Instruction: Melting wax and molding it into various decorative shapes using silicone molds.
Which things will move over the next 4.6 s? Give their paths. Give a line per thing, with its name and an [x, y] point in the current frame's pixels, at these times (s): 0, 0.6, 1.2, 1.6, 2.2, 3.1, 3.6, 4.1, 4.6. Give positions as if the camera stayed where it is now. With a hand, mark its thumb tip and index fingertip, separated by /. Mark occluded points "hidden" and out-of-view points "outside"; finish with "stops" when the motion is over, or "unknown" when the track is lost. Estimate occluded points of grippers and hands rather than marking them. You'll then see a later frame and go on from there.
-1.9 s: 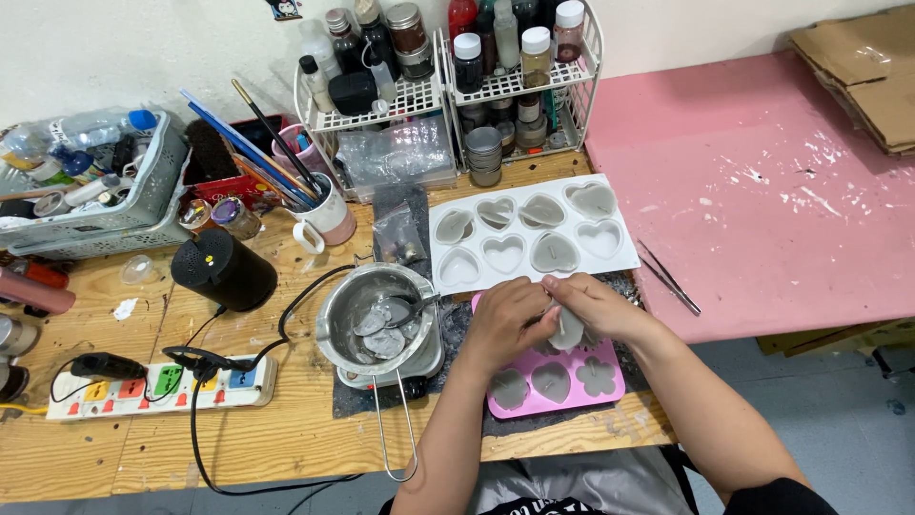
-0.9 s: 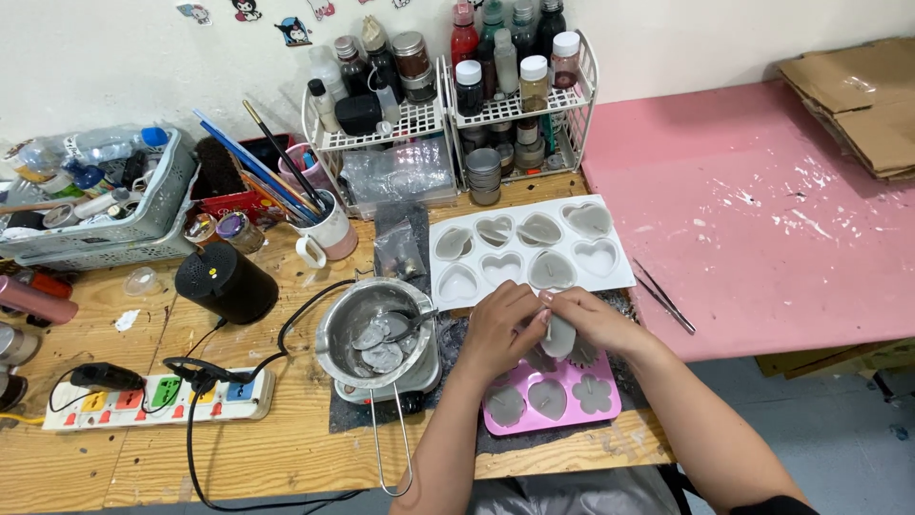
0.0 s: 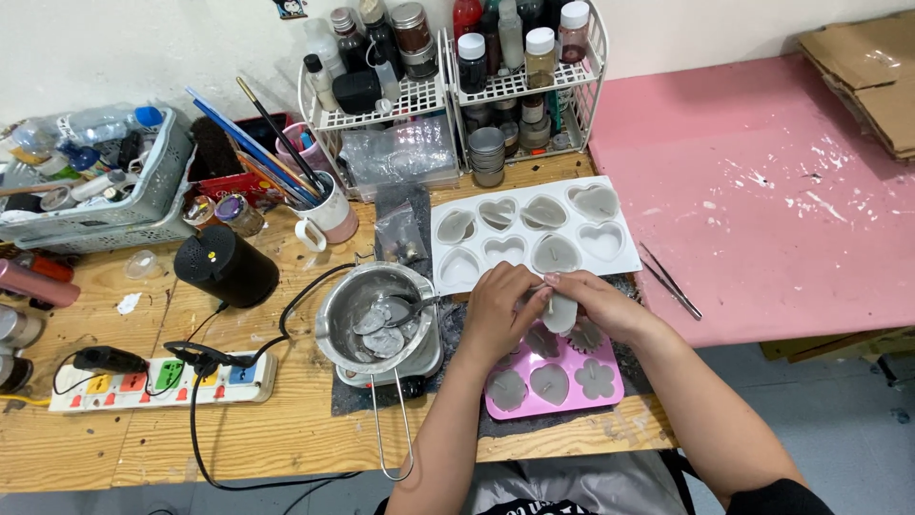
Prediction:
grey flower-shaped wax piece: [560, 313] [565, 312] [569, 292] [576, 284] [560, 311] [580, 279] [582, 276] [582, 275] [578, 282]
left hand: [552, 293]/[541, 288] [555, 303]/[544, 295] [555, 308]/[552, 292] [554, 307]/[560, 284] [555, 298]/[548, 291] [555, 287]/[543, 278] stops
right hand: [553, 276]/[541, 300] [552, 276]/[546, 292] [569, 254]/[556, 278] [592, 252]/[564, 265] [563, 273]/[562, 302] [556, 260]/[563, 294] [557, 273]/[571, 292] [556, 278]/[576, 296] [552, 282]/[568, 300]

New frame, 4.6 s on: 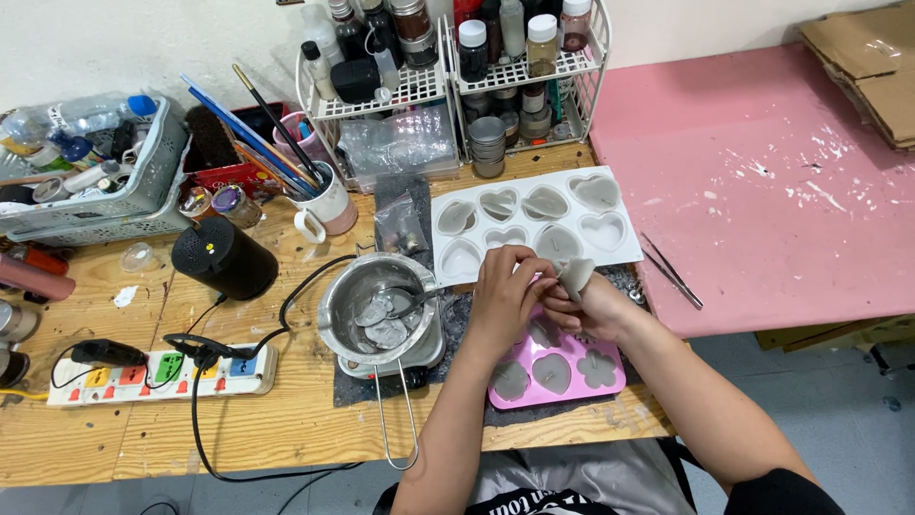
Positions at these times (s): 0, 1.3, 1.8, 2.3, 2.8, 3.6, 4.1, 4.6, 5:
grey flower-shaped wax piece: [576, 276] [552, 261] [388, 293] [395, 295] stops
small metal wick tab: hidden [533, 258] [534, 255] [537, 251] [551, 271] [546, 263] [543, 263] stops
left hand: [550, 283]/[546, 270] [524, 258]/[528, 245] [536, 259]/[540, 248] [531, 259]/[529, 252] [546, 285]/[539, 275] [537, 271]/[534, 263] [523, 264]/[526, 256] [520, 253]/[532, 241] [523, 262]/[534, 257]
right hand: [550, 276]/[566, 294] [564, 246]/[560, 243] [368, 282]/[374, 272] [569, 212]/[575, 211] [555, 276]/[558, 290] [567, 267]/[565, 292] [463, 287]/[451, 272] [476, 241]/[463, 227] [545, 278]/[547, 256]

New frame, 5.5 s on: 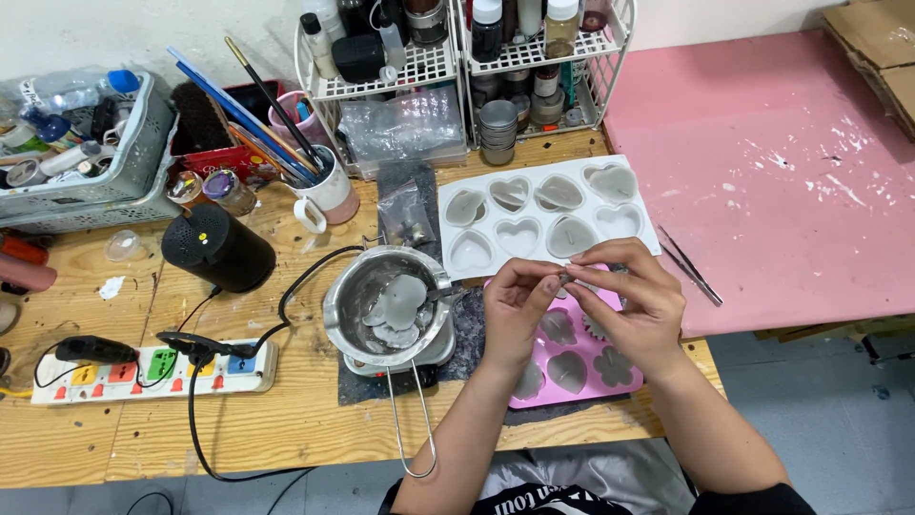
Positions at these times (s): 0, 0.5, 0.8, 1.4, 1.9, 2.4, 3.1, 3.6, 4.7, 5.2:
right hand: [567, 289]/[573, 267] [572, 292]/[577, 274] [568, 294]/[578, 284] [567, 298]/[581, 286] [566, 299]/[581, 290] [569, 300]/[581, 288] [566, 296]/[578, 284] stops

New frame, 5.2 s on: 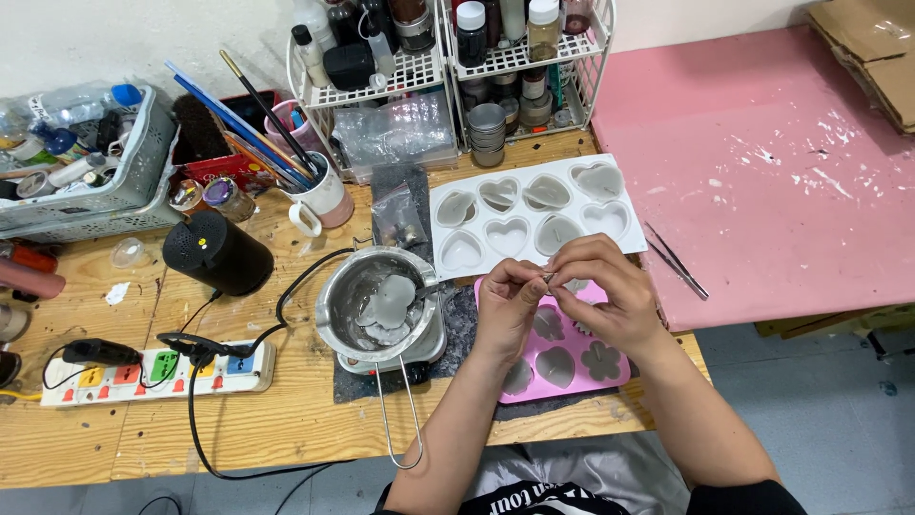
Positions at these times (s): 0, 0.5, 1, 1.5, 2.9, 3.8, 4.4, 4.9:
small metal wick tab: [548, 278] [535, 266] [533, 263] [532, 263] [531, 265] hidden hidden [545, 255]
left hand: [538, 284]/[533, 280] [522, 270]/[521, 269] [520, 269]/[521, 267] [519, 267]/[520, 266] [518, 269]/[521, 268] [518, 261]/[534, 249] [518, 257]/[532, 240] [529, 260]/[535, 261]
right hand: [551, 290]/[557, 279] [569, 280]/[583, 276] [581, 271]/[579, 268] [590, 266]/[590, 268] [592, 261]/[588, 255] [507, 294]/[506, 276] [426, 269]/[409, 247] [552, 273]/[551, 247]

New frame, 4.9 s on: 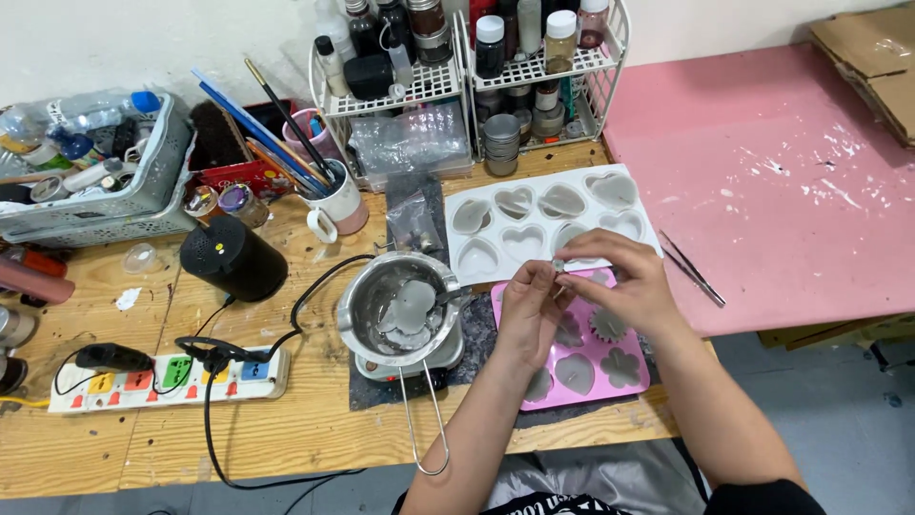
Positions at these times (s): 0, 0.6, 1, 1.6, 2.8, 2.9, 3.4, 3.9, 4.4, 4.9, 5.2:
small metal wick tab: [558, 265] [567, 273] [565, 270] [564, 268] [562, 266] [563, 265] [563, 268] [586, 263] [613, 281] hidden hidden
left hand: [541, 269]/[546, 271] [543, 271]/[541, 268] [562, 282]/[559, 265] [563, 279]/[559, 268] [562, 278]/[557, 258] [563, 278]/[561, 260] [557, 274]/[562, 255] [577, 279]/[574, 264] [597, 294]/[602, 279] [592, 291]/[592, 260] [583, 287]/[583, 263]
right hand: [566, 283]/[565, 256] [574, 281]/[572, 259] [576, 277]/[574, 265] [573, 278]/[586, 262] [570, 274]/[581, 260] [570, 274]/[581, 261] [568, 278]/[577, 261] [602, 265]/[616, 249] [631, 288]/[627, 275] [634, 272]/[638, 261] [643, 254]/[652, 251]

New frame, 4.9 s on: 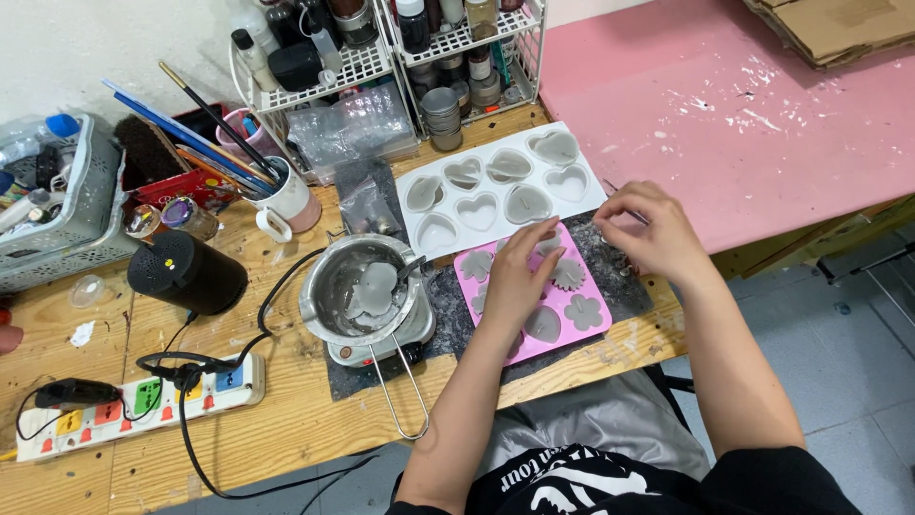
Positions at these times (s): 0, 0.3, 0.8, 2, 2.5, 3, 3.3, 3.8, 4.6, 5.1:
grey heart-shaped wax piece with wick: [528, 205] [528, 205] [528, 205] [535, 203] [545, 230] [551, 236] [543, 232] [539, 233] [532, 235] [529, 226]
left hand: [562, 252]/[558, 221] [554, 250]/[551, 226] [543, 248]/[544, 231] [528, 238]/[506, 217] [524, 242]/[525, 230] [527, 244]/[528, 237] [520, 240]/[522, 238] [518, 239]/[517, 237] [510, 228]/[506, 248] [504, 228]/[505, 247]
right hand: [600, 227]/[602, 217] [607, 210]/[615, 206] [612, 213]/[616, 210] [552, 193]/[546, 197] [550, 232]/[533, 230] [558, 256]/[548, 247] [547, 256]/[544, 239] [543, 256]/[544, 242] [532, 250]/[518, 211] [528, 242]/[523, 212]

